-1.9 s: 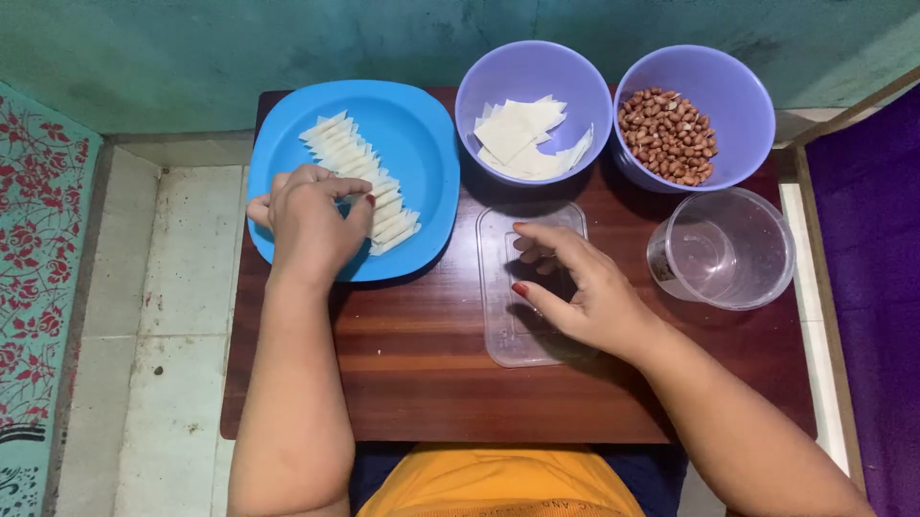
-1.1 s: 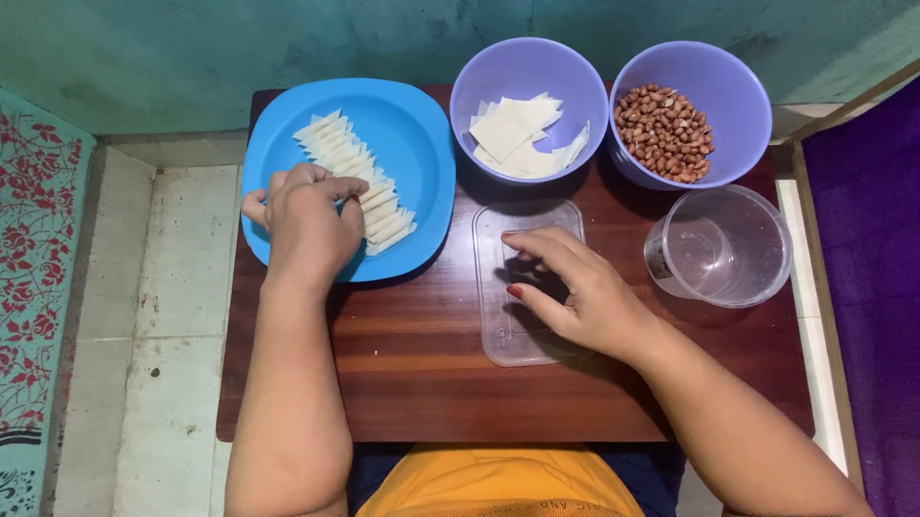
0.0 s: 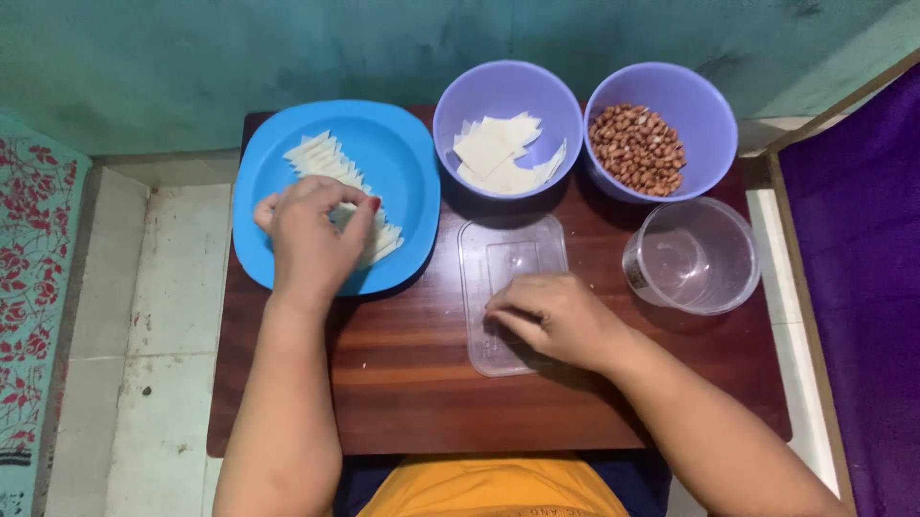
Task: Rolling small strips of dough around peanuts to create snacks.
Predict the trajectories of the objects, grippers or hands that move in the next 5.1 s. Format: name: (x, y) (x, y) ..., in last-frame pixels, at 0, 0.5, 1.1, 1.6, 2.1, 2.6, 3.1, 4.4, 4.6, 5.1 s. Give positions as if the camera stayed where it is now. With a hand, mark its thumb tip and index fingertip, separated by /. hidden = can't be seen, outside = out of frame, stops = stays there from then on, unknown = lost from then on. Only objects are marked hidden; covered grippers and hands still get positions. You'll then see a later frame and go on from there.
small stack of square dough wrappers: (486, 149) (506, 133) (495, 151) (502, 170) (510, 257) (501, 248) (504, 241) stops
left hand: (369, 205)/(366, 211) (484, 155)/(499, 159) (477, 141)/(478, 137) (491, 156)/(495, 156) (502, 253)/(504, 239) (485, 259)/(487, 239) (505, 273)/(500, 248) (497, 272)/(499, 236) stops
right hand: (493, 317)/(485, 315) (489, 309)/(508, 315) (496, 303)/(513, 309) (509, 277)/(507, 265) (522, 260)/(527, 224) (508, 259)/(504, 251) (517, 256)/(510, 253) (512, 280)/(505, 239) stops

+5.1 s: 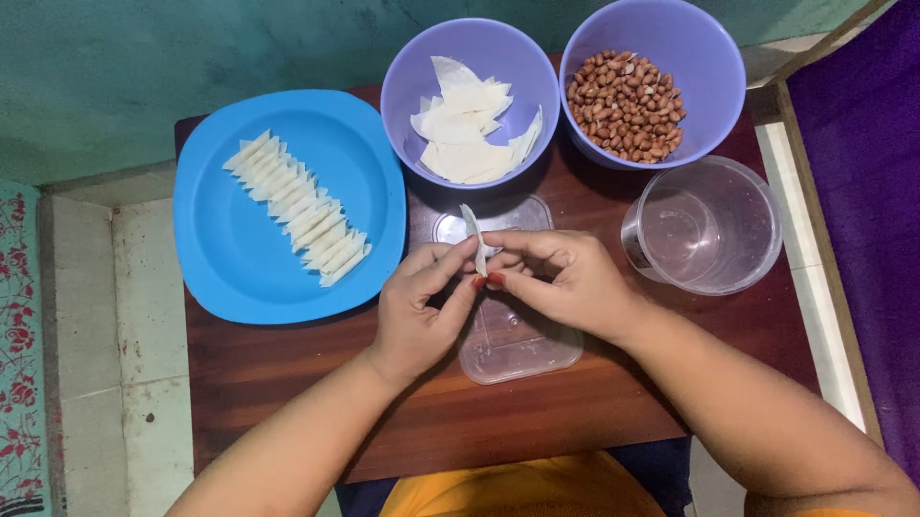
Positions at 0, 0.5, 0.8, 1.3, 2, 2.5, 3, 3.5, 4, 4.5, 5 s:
small stack of square dough wrappers: (476, 240) (476, 241) (477, 241) (476, 243) (504, 254) (501, 276) (489, 269) (481, 253) (471, 256) (466, 247) (466, 247)
thin square dough wrapper: hidden hidden hidden hidden hidden hidden hidden hidden (509, 250) (486, 271) (481, 276)
left hand: (479, 277)/(475, 236) (480, 279)/(476, 236) (483, 279)/(476, 235) (483, 278)/(477, 238) (468, 272)/(480, 260) (478, 273)/(484, 253) (462, 274)/(467, 263) (463, 261)/(466, 241) (459, 259)/(464, 234) (463, 282)/(466, 273) (471, 291)/(478, 287)
right hand: (498, 277)/(484, 238) (500, 275)/(484, 235) (499, 275)/(482, 235) (497, 276)/(483, 236) (510, 264)/(513, 221) (508, 270)/(506, 253) (490, 290)/(486, 242) (511, 269)/(516, 257) (512, 247)/(510, 238) (503, 276)/(518, 257) (490, 288)/(481, 284)

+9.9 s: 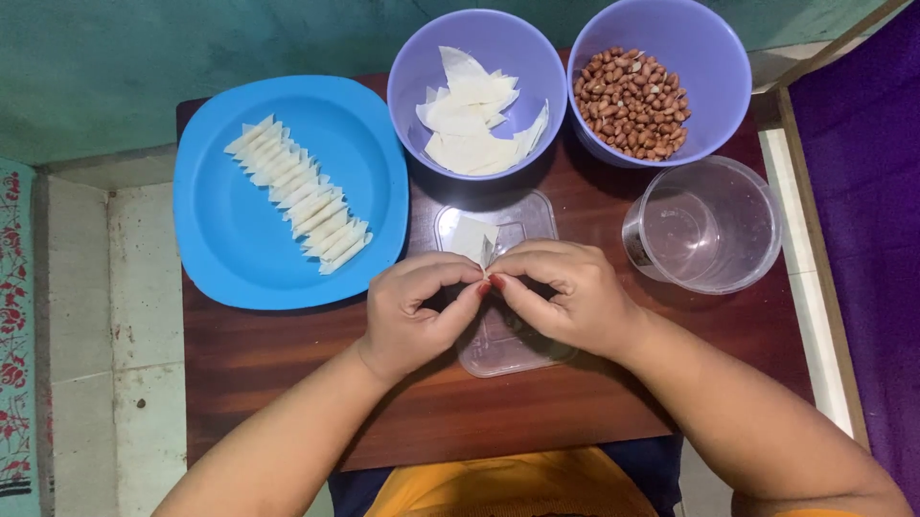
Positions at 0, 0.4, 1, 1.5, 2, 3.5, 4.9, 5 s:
thin square dough wrapper: (486, 256) (486, 258) (481, 269) (466, 248) (418, 226) (512, 297) stops
thin square dough wrapper: hidden hidden (491, 260) (495, 240) (475, 237) (477, 213) stops
left hand: (489, 281)/(486, 278) (494, 288)/(479, 278) (473, 270)/(471, 273) (443, 256)/(437, 255) (392, 221)/(388, 223) (501, 337)/(499, 268) (503, 357)/(514, 337) (505, 355)/(516, 335)
right hand: (496, 277)/(484, 281) (495, 277)/(483, 281) (502, 267)/(490, 273) (518, 235)/(511, 244) (508, 238)/(506, 240) (524, 299)/(511, 257) (665, 137)/(667, 79) (647, 153)/(656, 53)

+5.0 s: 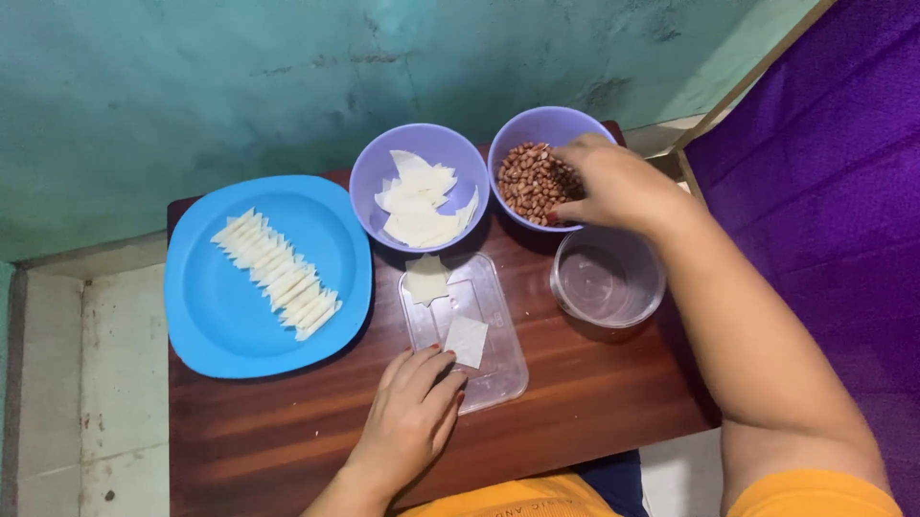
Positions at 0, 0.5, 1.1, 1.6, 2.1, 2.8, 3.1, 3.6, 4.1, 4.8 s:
right hand: (555, 219)/(551, 146) (564, 200)/(544, 172) (539, 162)/(524, 158) (547, 185)/(538, 176) (544, 183)/(541, 184) (536, 189)/(534, 186) (528, 185)/(535, 183) (530, 179)/(532, 176) (522, 178)/(527, 178) (477, 360)/(481, 363)

